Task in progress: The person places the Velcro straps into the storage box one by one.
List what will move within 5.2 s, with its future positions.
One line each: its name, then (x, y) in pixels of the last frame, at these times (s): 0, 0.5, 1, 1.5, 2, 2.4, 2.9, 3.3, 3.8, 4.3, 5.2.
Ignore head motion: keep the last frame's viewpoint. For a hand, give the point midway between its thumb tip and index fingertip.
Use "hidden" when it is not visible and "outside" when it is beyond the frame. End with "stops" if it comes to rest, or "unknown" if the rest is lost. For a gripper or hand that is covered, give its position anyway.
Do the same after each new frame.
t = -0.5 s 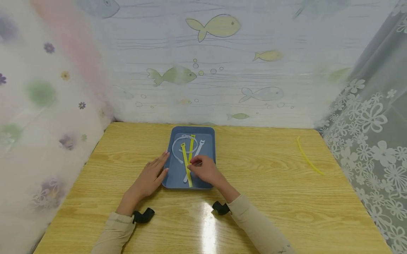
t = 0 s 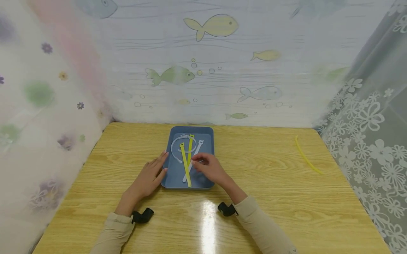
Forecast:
right hand: (190, 161) (198, 156) (214, 154) (234, 151) (257, 145) (267, 145) (287, 146) (300, 147) (302, 152) (301, 156) (302, 157)

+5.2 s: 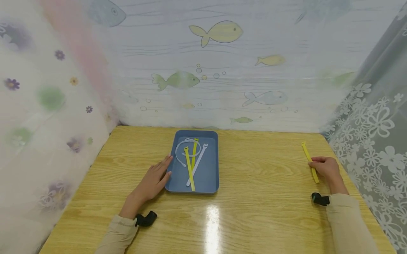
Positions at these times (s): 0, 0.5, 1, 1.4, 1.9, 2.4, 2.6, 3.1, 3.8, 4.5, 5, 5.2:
yellow Velcro strap: (311, 163) (311, 163) (312, 163) (314, 161) (316, 162) (311, 162) (308, 162) (297, 161) (282, 160) (270, 160) (262, 158) (256, 158)
right hand: (308, 162) (308, 161) (308, 160) (308, 158) (309, 156) (305, 156) (302, 156) (291, 155) (278, 156) (266, 156) (258, 154) (253, 155)

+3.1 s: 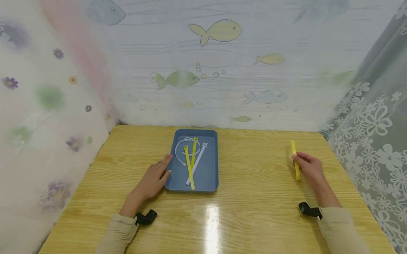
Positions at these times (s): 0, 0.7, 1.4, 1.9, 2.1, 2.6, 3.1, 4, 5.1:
yellow Velcro strap: (296, 159) (282, 159) (270, 158) (261, 157) (256, 156) (244, 156) (231, 161) (215, 157) (190, 154)
right hand: (290, 154) (277, 155) (266, 155) (258, 153) (253, 153) (240, 154) (227, 159) (212, 156) (187, 152)

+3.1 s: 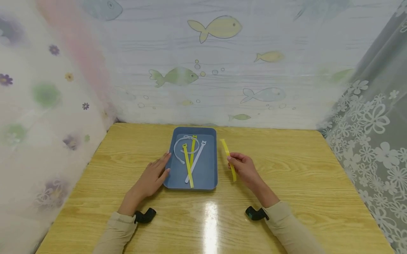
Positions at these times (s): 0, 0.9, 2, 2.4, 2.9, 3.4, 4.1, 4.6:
yellow Velcro strap: (230, 159) (214, 156) (189, 152) (186, 156) (186, 157) (184, 161) (186, 167) (187, 158)
right hand: (226, 157) (211, 154) (186, 150) (183, 154) (182, 155) (180, 158) (182, 163) (183, 155)

